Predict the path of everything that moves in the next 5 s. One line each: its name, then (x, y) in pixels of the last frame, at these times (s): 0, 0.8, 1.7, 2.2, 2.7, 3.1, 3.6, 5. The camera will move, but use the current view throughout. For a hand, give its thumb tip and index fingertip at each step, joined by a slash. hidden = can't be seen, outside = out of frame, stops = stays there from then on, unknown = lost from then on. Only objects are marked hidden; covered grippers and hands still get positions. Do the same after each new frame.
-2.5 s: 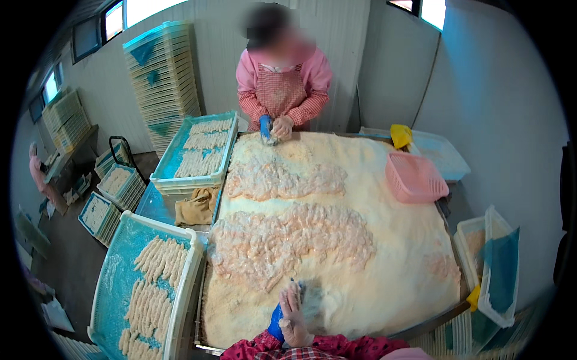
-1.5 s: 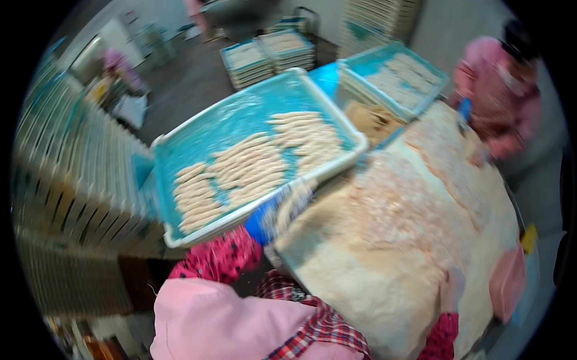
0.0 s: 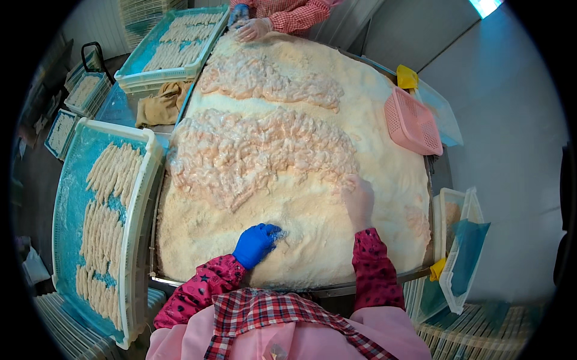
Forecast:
floured chicken strip: (347, 183) (271, 229) (249, 228) (257, 230) (151, 177) (98, 156) hidden hidden
floured chicken strip: hidden hidden hidden hidden hidden hidden (285, 221) (263, 221)
left hand: (273, 246)/(285, 232) (253, 241)/(252, 225) (242, 224)/(250, 204) (239, 221)/(251, 202) (124, 172)/(147, 160) (90, 146)/(100, 145) (202, 221)/(203, 197) (255, 226)/(255, 217)
right hand: (344, 190)/(347, 184) (292, 231)/(293, 214) (260, 246)/(255, 222) (251, 234)/(247, 200) (321, 175)/(318, 166) (320, 172)/(321, 168) (317, 232)/(317, 224) (295, 223)/(296, 206)

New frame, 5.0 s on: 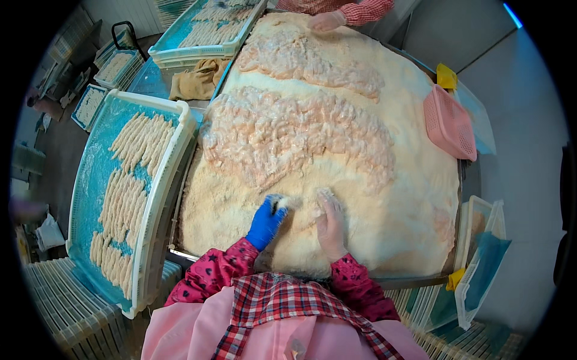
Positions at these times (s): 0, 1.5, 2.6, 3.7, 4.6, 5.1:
floured chicken strip: (292, 202) (78, 186) hidden hidden hidden hidden
floured chicken strip: hidden hidden (310, 204) (290, 212) (292, 203) (299, 200)
left hand: (284, 207)/(285, 198) (82, 181)/(92, 171) (285, 213)/(286, 202) (275, 210)/(288, 205) (274, 181)/(287, 169) (295, 216)/(298, 176)
right hand: (326, 208)/(329, 191) (305, 209)/(296, 194) (333, 204)/(332, 191) (280, 211)/(279, 185) (312, 199)/(302, 193) (294, 229)/(307, 179)

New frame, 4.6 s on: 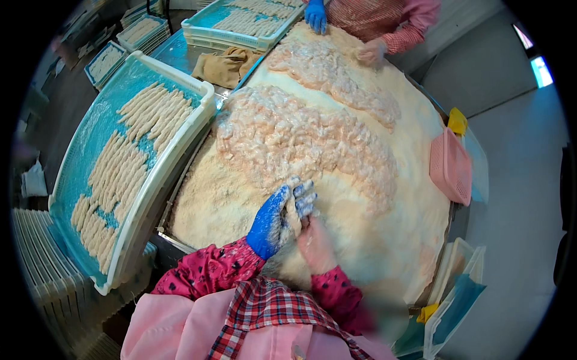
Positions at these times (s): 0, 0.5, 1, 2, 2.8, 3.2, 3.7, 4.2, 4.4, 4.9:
floured chicken strip: (293, 212) (303, 212) (261, 204) (188, 188) (75, 204) stops
floured chicken strip: hidden hidden hidden hidden hidden (296, 220) (316, 213) (290, 222) (290, 223) (194, 185)
left hand: (285, 188)/(298, 178) (302, 228)/(311, 189) (288, 226)/(296, 210) (171, 172)/(191, 161) (68, 204)/(66, 196) (200, 237)/(194, 199) (296, 223)/(306, 208) (282, 206)/(294, 192) (284, 213)/(295, 206) (175, 171)/(196, 161)
right hand: (314, 213)/(304, 205) (300, 240)/(320, 194) (329, 231)/(336, 198) (324, 142)/(324, 133) (334, 136)/(339, 131) (316, 239)/(317, 212) (332, 238)/(339, 220) (294, 213)/(296, 187) (297, 211)/(307, 183) (323, 138)/(322, 131)

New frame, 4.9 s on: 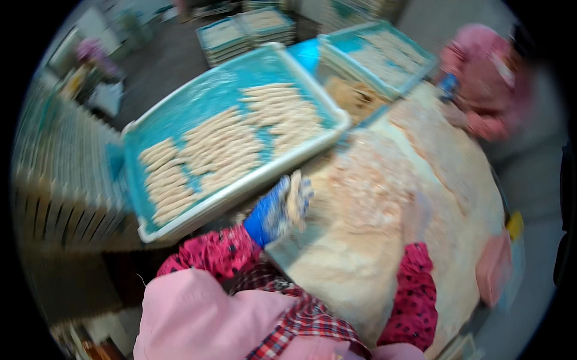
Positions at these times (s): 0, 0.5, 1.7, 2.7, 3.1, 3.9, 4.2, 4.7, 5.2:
floured chicken strip: (294, 196) (158, 133) hidden hidden hidden hidden hidden hidden hidden
floured chicken strip: hidden hidden (363, 249) (325, 179) (202, 109) hidden hidden hidden hidden
floured chicken strip: hidden hidden hidden hidden hidden hidden (350, 228) (334, 248) (337, 246)
left hand: (283, 176)/(303, 175) (152, 130)/(156, 122) (358, 247)/(364, 245) (311, 154)/(333, 155) (197, 102)/(206, 102) (344, 268)/(365, 248) (356, 226)/(360, 216) (314, 251)/(331, 233) (340, 234)/(347, 225)
right hand: (411, 201)/(412, 194) (413, 203)/(416, 199) (396, 279)/(408, 269) (441, 230)/(449, 226) (437, 225)/(445, 221) (378, 290)/(382, 283) (365, 263)/(368, 256) (390, 278)/(398, 269) (372, 272)/(376, 260)

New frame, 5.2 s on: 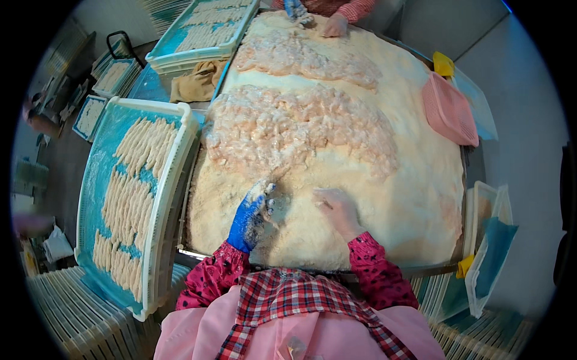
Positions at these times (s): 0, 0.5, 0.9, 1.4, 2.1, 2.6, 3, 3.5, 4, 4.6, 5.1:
floured chicken strip: (269, 207) (275, 202) (261, 194) (243, 184) (131, 129) hidden hidden hidden hidden hidden hidden
floured chicken strip: hidden hidden hidden hidden (335, 106) (317, 154) (320, 153) (344, 216) (302, 207) (312, 206) (282, 203)
left hand: (260, 196)/(265, 183) (256, 184)/(277, 170) (273, 219)/(265, 186) (224, 168)/(247, 161) (125, 128)/(127, 121) (252, 229)/(258, 205) (254, 214)/(251, 192) (333, 235)/(340, 214) (267, 217)/(272, 201) (307, 199)/(315, 201) (268, 185)/(286, 180)
right hand: (324, 203)/(318, 191) (286, 230)/(286, 216) (278, 212)/(278, 179) (327, 108)/(329, 99) (336, 108)/(340, 102) (340, 204)/(347, 194) (316, 185)/(318, 179) (350, 216)/(366, 201) (343, 216)/(343, 202) (342, 196)/(347, 179) (322, 121)/(328, 105)

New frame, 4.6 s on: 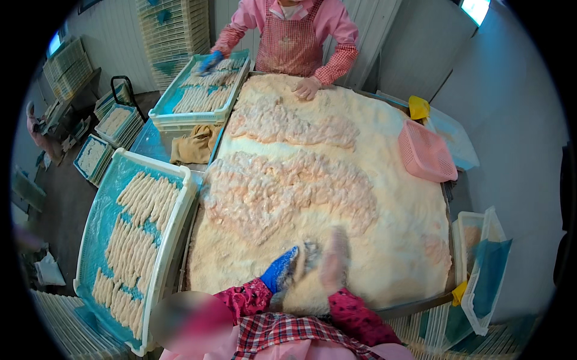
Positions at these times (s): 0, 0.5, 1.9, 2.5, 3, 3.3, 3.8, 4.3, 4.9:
floured chicken strip: (301, 259) (273, 257) hidden hidden hidden hidden hidden hidden hidden
floured chicken strip: hidden hidden (307, 270) (305, 263) (310, 257) (294, 257) (264, 257) (96, 228) hidden
left hand: (296, 253)/(303, 255) (259, 242)/(275, 237) (157, 254)/(153, 240) (288, 274)/(289, 256) (292, 272)/(298, 255) (290, 254)/(299, 249) (253, 244)/(267, 237) (89, 234)/(93, 230) (96, 253)/(98, 246)
right hand: (325, 248)/(330, 233) (304, 184)/(309, 169) (331, 271)/(326, 261) (343, 265)/(356, 247) (331, 262)/(331, 249) (287, 254)/(286, 237) (304, 185)/(301, 172) (303, 171)/(301, 165) (315, 240)/(312, 233)

